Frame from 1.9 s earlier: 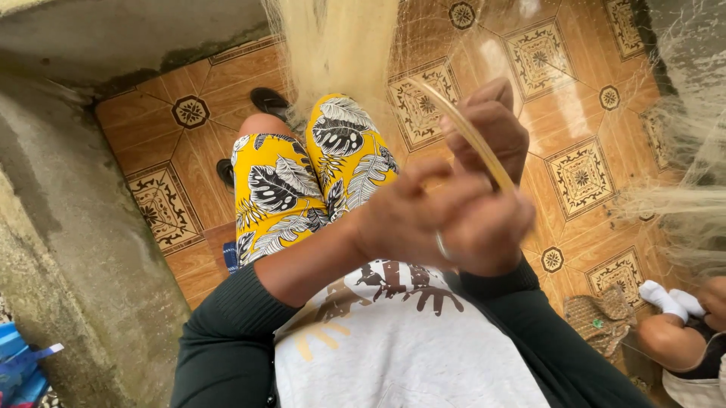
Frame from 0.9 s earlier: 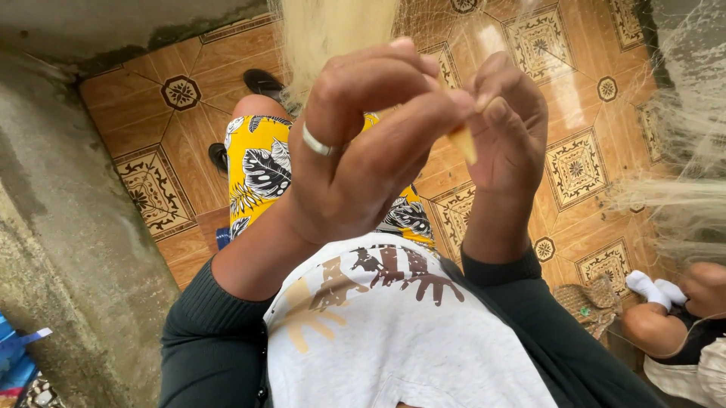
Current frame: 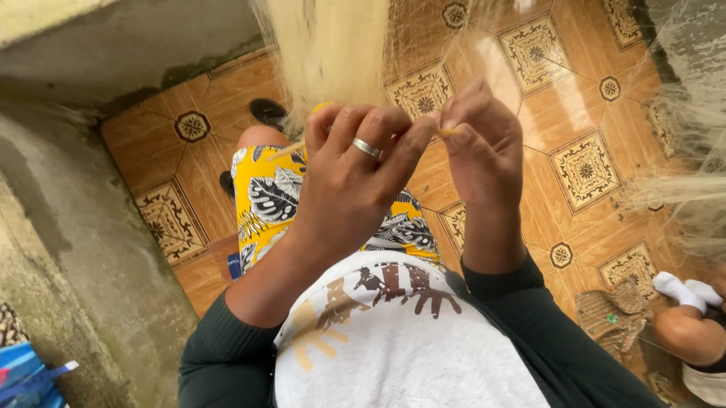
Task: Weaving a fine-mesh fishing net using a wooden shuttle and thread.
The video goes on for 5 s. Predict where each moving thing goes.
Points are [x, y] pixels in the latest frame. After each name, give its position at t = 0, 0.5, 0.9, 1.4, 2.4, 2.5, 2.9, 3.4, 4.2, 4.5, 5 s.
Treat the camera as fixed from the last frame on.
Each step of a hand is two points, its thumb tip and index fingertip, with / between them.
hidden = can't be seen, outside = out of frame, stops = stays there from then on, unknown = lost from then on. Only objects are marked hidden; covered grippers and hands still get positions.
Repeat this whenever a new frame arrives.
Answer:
yellow wooden netting shuttle: [365, 141] [421, 181] [395, 222] [347, 225] [342, 221] [342, 220] [350, 232] [387, 252] [339, 232] [353, 234] [328, 222]
pale fine-mesh fishing net: [357, 51] [393, 39] [369, 29] [345, 46] [334, 59] [333, 60] [329, 63] [327, 64] [358, 50] stops
left hand: [414, 145]/[433, 111] [449, 172]/[485, 153] [398, 307]/[380, 307] [366, 219]/[376, 205] [374, 214]/[379, 187] [367, 215]/[376, 188] [375, 226]/[386, 200] [410, 242]/[421, 224] [376, 215]/[389, 206] [385, 220]/[398, 212] [346, 199]/[360, 190]
right hand: [457, 131]/[456, 129] [444, 134]/[436, 133] [459, 139]/[444, 136] [449, 136]/[440, 139] [444, 142]/[435, 143] [442, 142]/[434, 146] [418, 152]/[431, 147] [404, 162]/[416, 158] [420, 156]/[413, 162] [407, 162]/[401, 164] [433, 144]/[425, 135]

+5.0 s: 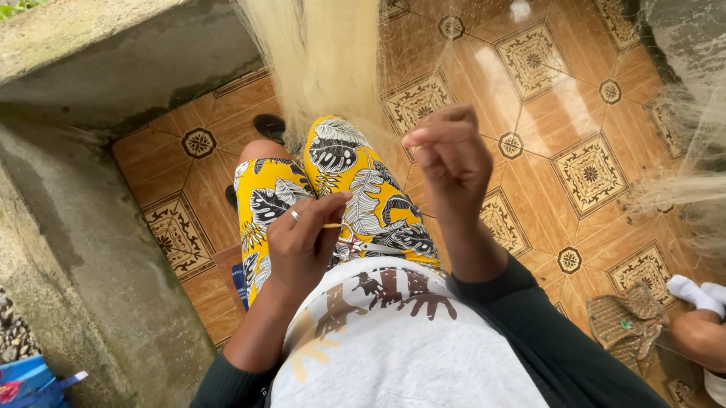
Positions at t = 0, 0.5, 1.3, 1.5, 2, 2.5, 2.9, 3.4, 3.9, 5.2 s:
yellow wooden netting shuttle: [323, 226] [330, 221] [353, 183] [379, 138] [352, 121] [349, 110] [341, 127] [324, 130] [329, 138] [315, 140]
pale fine-mesh fishing net: [343, 62] [336, 70] [332, 75] [331, 74] [328, 76] [316, 79] [318, 81] [322, 82] [324, 83] [328, 82]
left hand: [340, 203]/[353, 194] [358, 200]/[369, 190] [386, 163]/[373, 122] [423, 130]/[391, 70] [386, 109]/[384, 109] [374, 96]/[374, 101] [361, 110]/[361, 117] [346, 122]/[348, 129] [354, 135]/[351, 142] [339, 133]/[336, 140]
right hand: [420, 145]/[412, 138] [471, 112]/[469, 112] [476, 115]/[469, 97] [477, 126]/[477, 110] [491, 123]/[496, 103] [472, 126]/[475, 111] [486, 121]/[491, 109] [471, 121]/[465, 122] [456, 122]/[445, 118] [451, 107]/[438, 94]

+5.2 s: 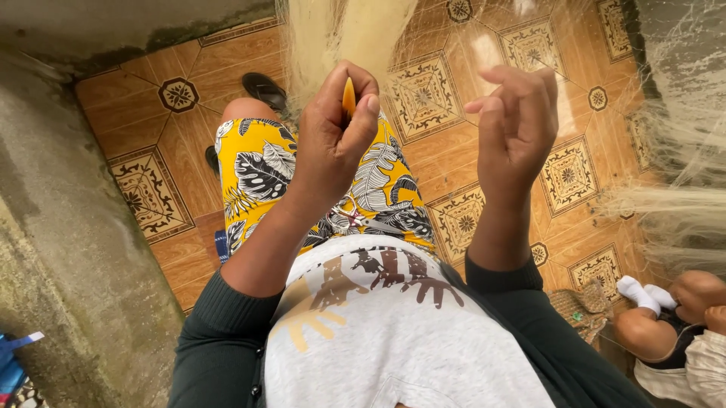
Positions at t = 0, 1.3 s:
yellow wooden netting shuttle: [348, 104] [365, 101]
left hand: [377, 100]/[373, 108] [391, 100]/[389, 108]
right hand: [493, 91]/[486, 74] [505, 93]/[513, 83]

